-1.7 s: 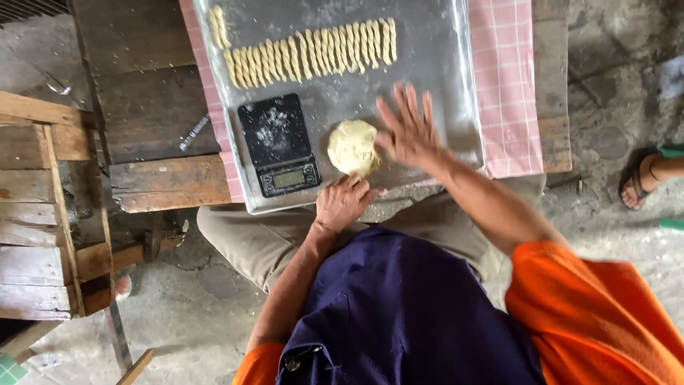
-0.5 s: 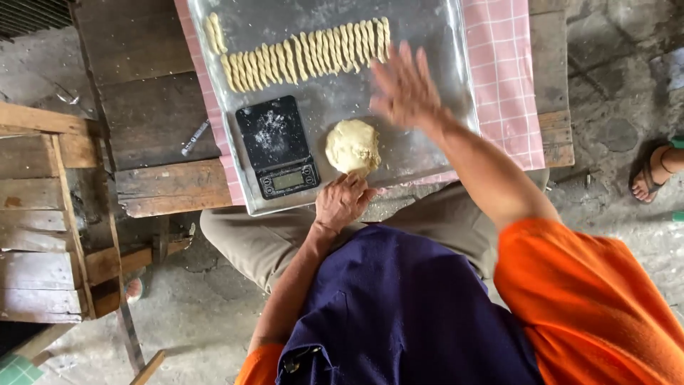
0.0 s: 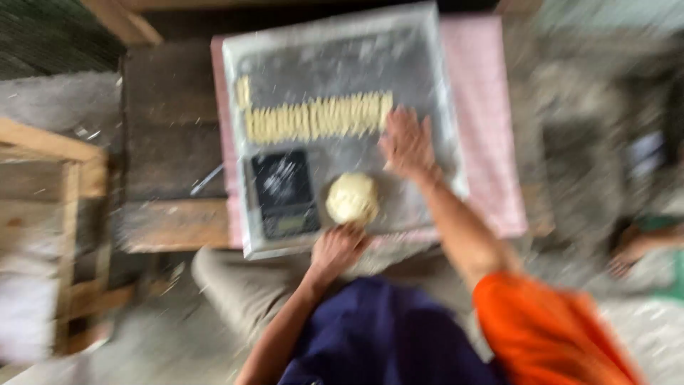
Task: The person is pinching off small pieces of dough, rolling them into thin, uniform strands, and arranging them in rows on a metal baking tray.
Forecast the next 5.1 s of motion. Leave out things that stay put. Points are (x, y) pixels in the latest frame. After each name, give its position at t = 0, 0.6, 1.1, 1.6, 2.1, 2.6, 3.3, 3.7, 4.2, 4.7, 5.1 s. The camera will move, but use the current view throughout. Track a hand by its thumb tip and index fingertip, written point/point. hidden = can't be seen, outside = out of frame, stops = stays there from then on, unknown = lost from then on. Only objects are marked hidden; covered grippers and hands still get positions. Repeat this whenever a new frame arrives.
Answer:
thin dough strand: hidden hidden hidden (406, 178) hidden hidden hidden hidden (405, 161) (393, 169) (394, 165)
right hand: (382, 134)/(391, 115) (379, 136)/(389, 113) (371, 169)/(376, 139) (410, 189)/(411, 173) (396, 147)/(409, 127) (381, 169)/(388, 138) (377, 169)/(385, 141) (392, 139)/(403, 110) (396, 125)/(404, 100) (387, 148)/(393, 116) (384, 163)/(390, 129)

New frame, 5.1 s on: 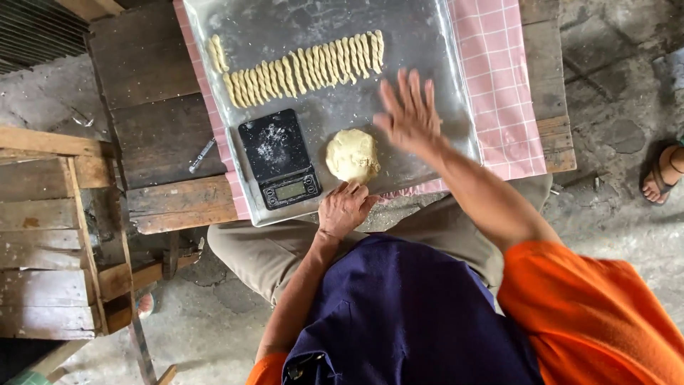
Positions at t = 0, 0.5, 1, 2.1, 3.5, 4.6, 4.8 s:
thin dough strand: (390, 115) (391, 108) (391, 108) hidden (406, 104) (408, 105) (402, 112)
left hand: (378, 197)/(363, 198) (377, 196)/(364, 192) (378, 196)/(365, 191) (381, 197)/(364, 196) (378, 193)/(366, 183) (380, 196)/(362, 198) (375, 195)/(363, 195)
right hand: (377, 115)/(381, 73) (374, 78)/(381, 40) (374, 77)/(379, 40) (364, 119)/(366, 79) (393, 56)/(406, 24) (407, 111)/(408, 94) (410, 114)/(412, 112)

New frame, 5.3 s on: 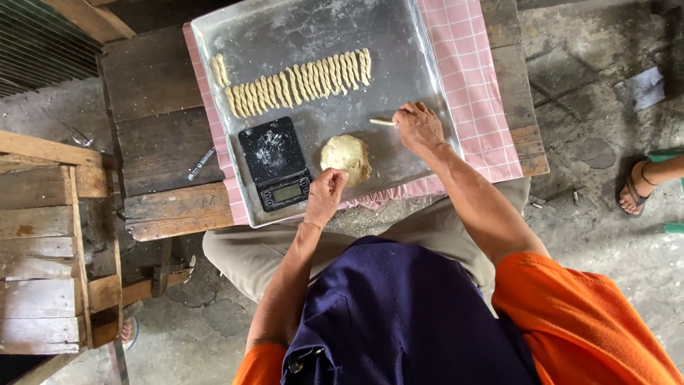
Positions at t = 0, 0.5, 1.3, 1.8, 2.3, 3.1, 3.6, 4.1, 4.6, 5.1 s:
thin dough strand: (391, 123) (365, 121) (362, 134) (366, 142) (360, 154) (358, 157) (357, 159) (355, 158) (348, 154) (325, 140)
left hand: (347, 175)/(348, 179) (342, 123)/(350, 108) (352, 140)/(358, 139) (356, 147)/(359, 145) (352, 154)/(353, 150) (349, 157)/(349, 152) (348, 159)/(348, 155) (343, 162)/(344, 157) (336, 161)/(336, 154) (316, 152)/(317, 145)
right hand: (397, 125)/(399, 124) (373, 112)/(370, 109) (370, 119)/(361, 120) (375, 143)/(371, 134) (369, 147)/(365, 146) (371, 150)/(366, 148) (371, 156)/(369, 162) (367, 162)/(363, 152) (362, 148)/(359, 143) (337, 134)/(335, 134)

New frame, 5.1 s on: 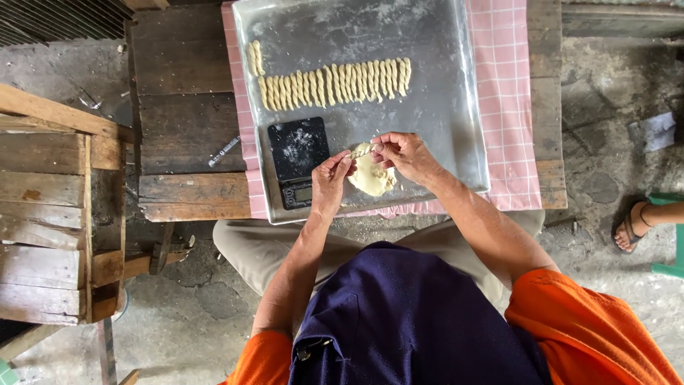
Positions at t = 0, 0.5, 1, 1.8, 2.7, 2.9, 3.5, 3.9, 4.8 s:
thin dough strand: (362, 150) (323, 98) (269, 58) (269, 56) (268, 51) stops
left hand: (349, 159)/(350, 152) (314, 115)/(316, 110) (269, 79)/(272, 79) (279, 78)/(271, 82) (280, 75)/(270, 72) (281, 76)/(270, 74) (281, 77)/(270, 69) (283, 80)/(270, 68) (341, 193)/(334, 181)
right hand: (375, 145)/(371, 144) (329, 80)/(329, 83) (271, 41)/(269, 42) (266, 42)/(267, 43) (271, 40)/(267, 39) (269, 41)/(268, 41) (268, 30)/(260, 33) (275, 39)/(267, 36) (389, 162)/(389, 155)

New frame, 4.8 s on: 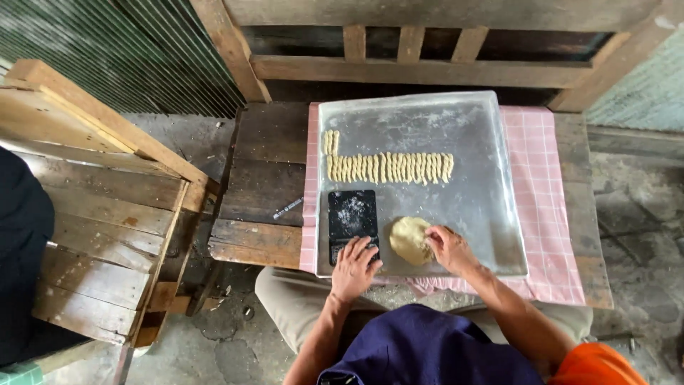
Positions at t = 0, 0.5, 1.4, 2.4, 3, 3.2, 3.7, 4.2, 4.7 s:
large dough ball: (413, 240) (413, 240) (413, 240) (417, 238) (422, 239) (420, 243) (414, 252) (406, 253) (409, 257)
left hand: (380, 261)/(375, 250) (378, 258)/(373, 252) (376, 256)/(373, 253) (413, 253)/(424, 231) (415, 242)/(422, 235) (411, 252)/(424, 235) (405, 260)/(412, 247) (415, 265)/(408, 238) (410, 254)/(409, 240)
right hand: (425, 241)/(426, 235) (424, 238)/(425, 233) (427, 247)/(425, 236) (432, 258)/(429, 237) (435, 254)/(440, 224) (431, 257)/(433, 228) (435, 259)/(421, 250) (416, 252)/(407, 246) (408, 244)/(402, 251)

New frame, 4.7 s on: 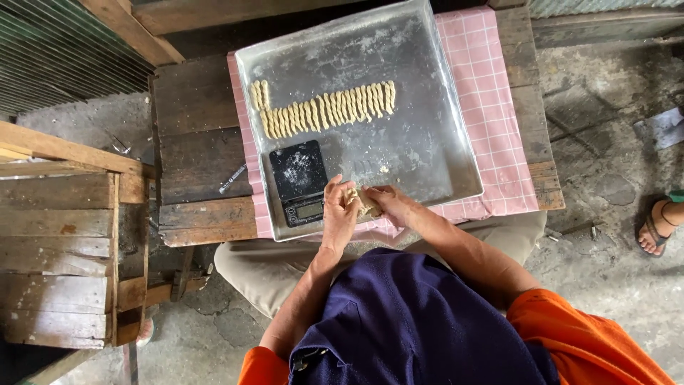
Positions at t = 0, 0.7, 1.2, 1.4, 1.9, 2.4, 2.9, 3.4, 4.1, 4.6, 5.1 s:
large dough ball: (361, 203) (360, 185) (362, 182) (356, 187) (363, 187) (355, 206) (366, 193) (372, 202) (351, 202) (365, 202) (369, 204)
left hand: (360, 200)/(357, 186) (349, 159)/(361, 172) (338, 187)/(359, 166) (337, 168)/(356, 179) (347, 182)/(358, 167) (341, 166)/(366, 185) (342, 192)/(361, 176) (375, 209)/(365, 187) (347, 196)/(349, 183) (352, 193)/(364, 181) (365, 194)/(373, 194)
right hand: (361, 189)/(357, 198) (368, 162)/(365, 169) (373, 148)/(370, 166) (375, 153)/(364, 152) (375, 158)/(365, 175) (349, 194)/(340, 167) (373, 169)/(366, 165) (383, 190)/(356, 196) (364, 219)/(353, 188) (371, 186)/(365, 183) (375, 179)/(353, 157)

